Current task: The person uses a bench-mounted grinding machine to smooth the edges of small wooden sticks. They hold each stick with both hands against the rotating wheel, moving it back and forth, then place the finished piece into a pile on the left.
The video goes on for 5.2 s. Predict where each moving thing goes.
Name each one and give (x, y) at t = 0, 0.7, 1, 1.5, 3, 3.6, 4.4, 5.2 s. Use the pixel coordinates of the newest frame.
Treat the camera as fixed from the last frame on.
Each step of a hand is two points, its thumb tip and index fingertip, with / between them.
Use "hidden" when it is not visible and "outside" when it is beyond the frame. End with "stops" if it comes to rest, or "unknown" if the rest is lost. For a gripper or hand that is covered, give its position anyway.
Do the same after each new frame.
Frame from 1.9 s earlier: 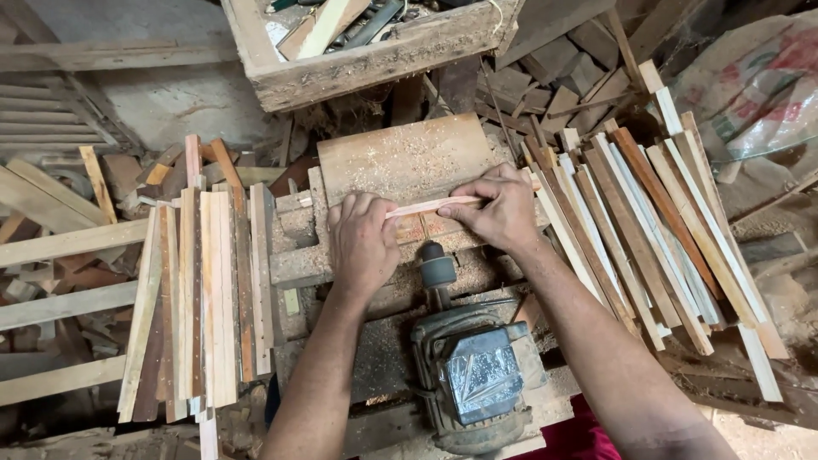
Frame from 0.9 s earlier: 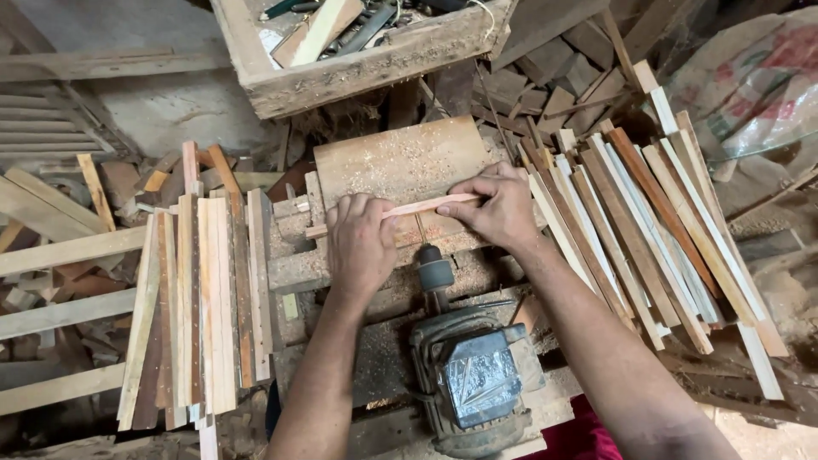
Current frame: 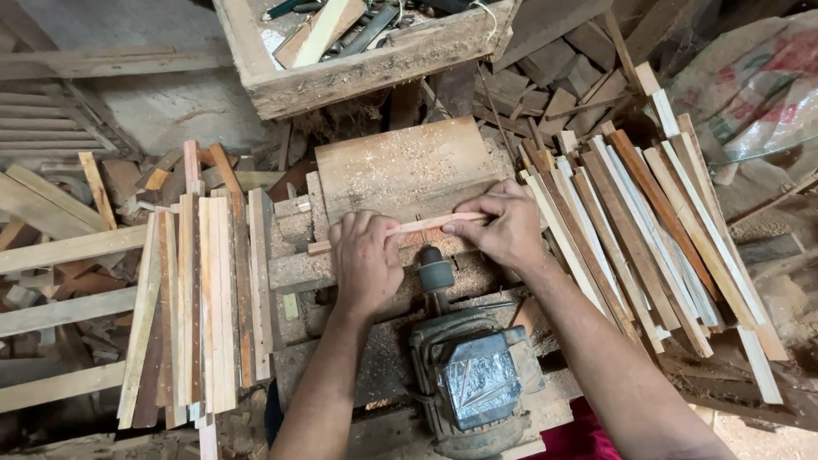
light orange wooden stick: (421, 225) (400, 216) (400, 219) (400, 229) (380, 228) (372, 221) (360, 230) (359, 234)
right hand: (448, 227)/(460, 211) (438, 220)/(446, 203) (437, 221)/(445, 206) (439, 225)/(446, 213) (441, 222)/(445, 207) (439, 216)/(443, 190) (437, 218)/(439, 204) (441, 219)/(442, 198)

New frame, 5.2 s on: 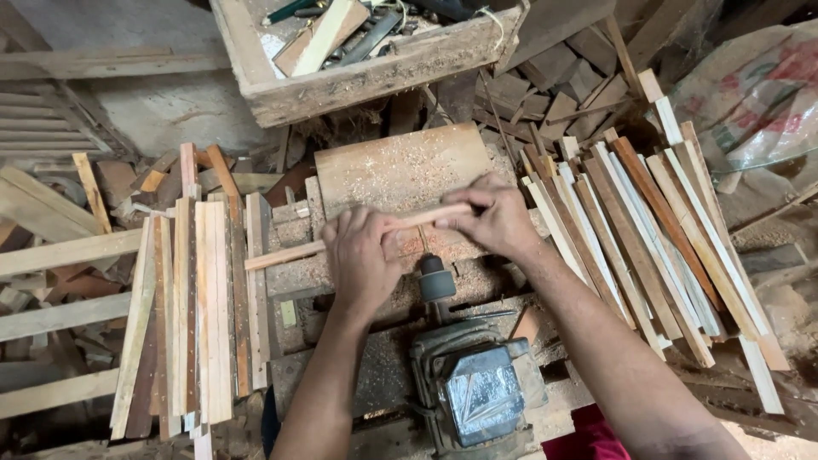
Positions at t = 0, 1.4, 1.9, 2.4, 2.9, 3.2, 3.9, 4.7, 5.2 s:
light orange wooden stick: (359, 235) (341, 239) (337, 236) (324, 237) (322, 239) (322, 240) (338, 224) (118, 300) (139, 286)
left hand: (391, 237)/(392, 229) (398, 232)/(399, 224) (391, 229)/(395, 220) (397, 230)/(399, 219) (396, 227)/(399, 222) (395, 230)/(400, 224) (372, 232)/(359, 211) (143, 364)/(137, 362) (147, 352)/(146, 342)
right hand: (443, 222)/(444, 200) (438, 225)/(440, 210) (437, 218)/(441, 195) (436, 218)/(435, 205) (434, 222)/(435, 208) (434, 226)/(434, 212) (436, 203)/(438, 185) (116, 297)/(143, 301) (138, 317)/(166, 311)

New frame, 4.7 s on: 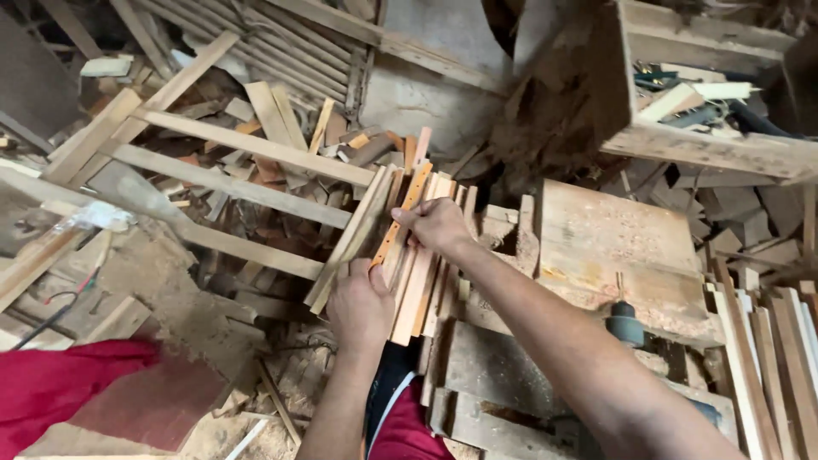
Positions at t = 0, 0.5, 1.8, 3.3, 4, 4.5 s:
light orange wooden stick: (400, 217) (388, 215) hidden (397, 254) stops
reddish-brown wooden stick: outside outside outside (671, 274) (676, 274) (669, 272)
left hand: (380, 271)/(372, 268) (365, 265)/(361, 258) outside (599, 262)/(605, 241) (596, 265)/(607, 252) (589, 264)/(603, 247)
right hand: (397, 214)/(404, 227) (407, 235)/(418, 242) outside (675, 284)/(679, 266) (686, 277)/(684, 267) (660, 281)/(673, 258)

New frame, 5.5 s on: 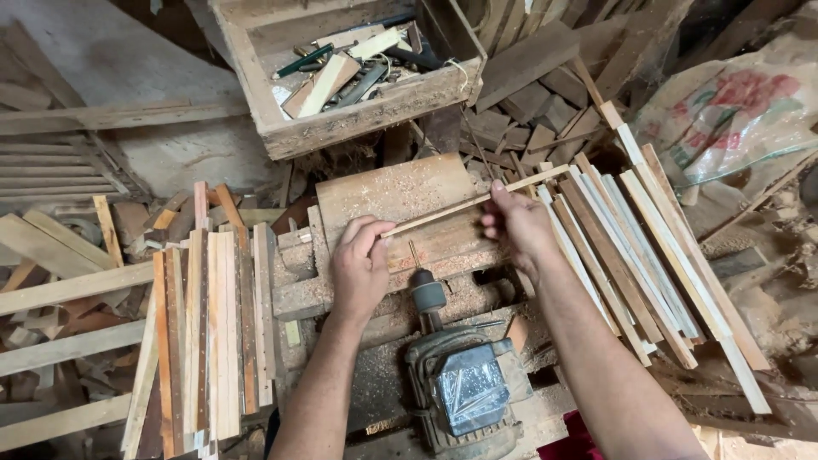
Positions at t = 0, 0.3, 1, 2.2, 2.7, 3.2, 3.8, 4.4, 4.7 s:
reddish-brown wooden stick: (476, 201) (525, 168) (466, 219) (477, 220) (476, 220) (463, 220) (462, 222) (454, 221) (446, 223)
right hand: (493, 184)/(488, 208) (538, 155)/(527, 139) (430, 242)/(432, 220) (440, 237)/(443, 222) (439, 238)/(443, 220) (439, 235)/(445, 217) (441, 237)/(446, 220) (430, 235)/(437, 218) (431, 238)/(440, 218)

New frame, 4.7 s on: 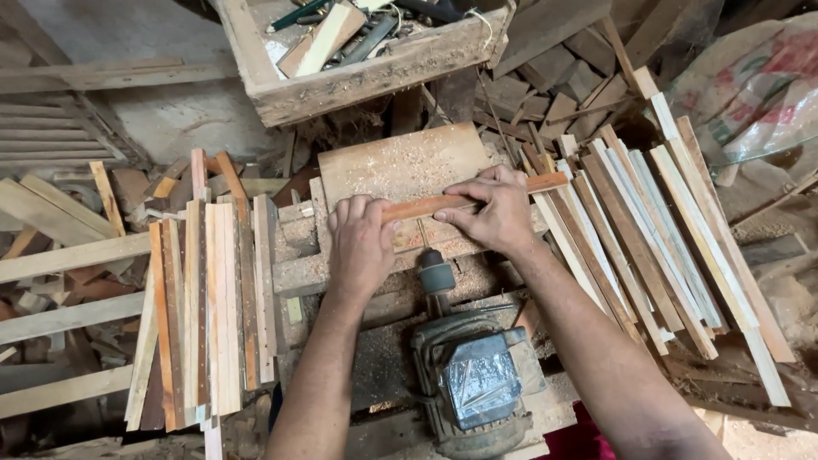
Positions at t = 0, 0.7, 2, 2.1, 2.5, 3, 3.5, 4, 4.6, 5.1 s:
reddish-brown wooden stick: (458, 199) (458, 203) (443, 205) (443, 205) (442, 205) (428, 205) (427, 206) (428, 210) (420, 206) (419, 210)

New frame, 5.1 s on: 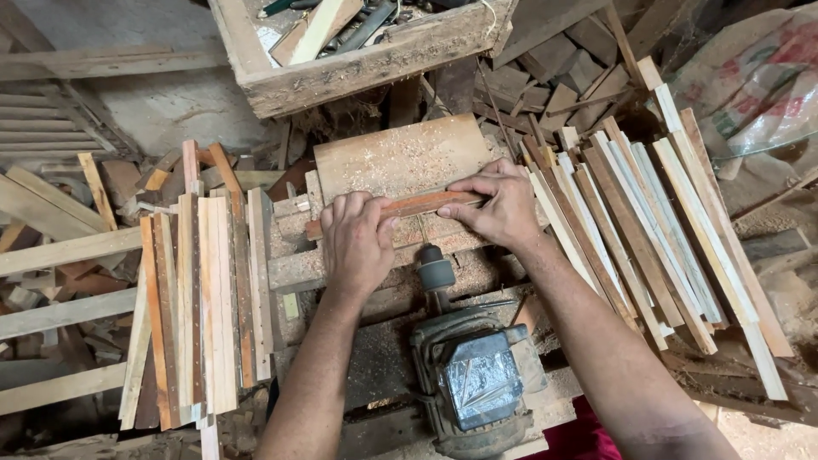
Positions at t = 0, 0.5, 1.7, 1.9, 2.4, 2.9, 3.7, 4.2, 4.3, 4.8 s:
reddish-brown wooden stick: (418, 204) (421, 207) (397, 210) (398, 211) (381, 206) (378, 212) (367, 211) (358, 217) stops

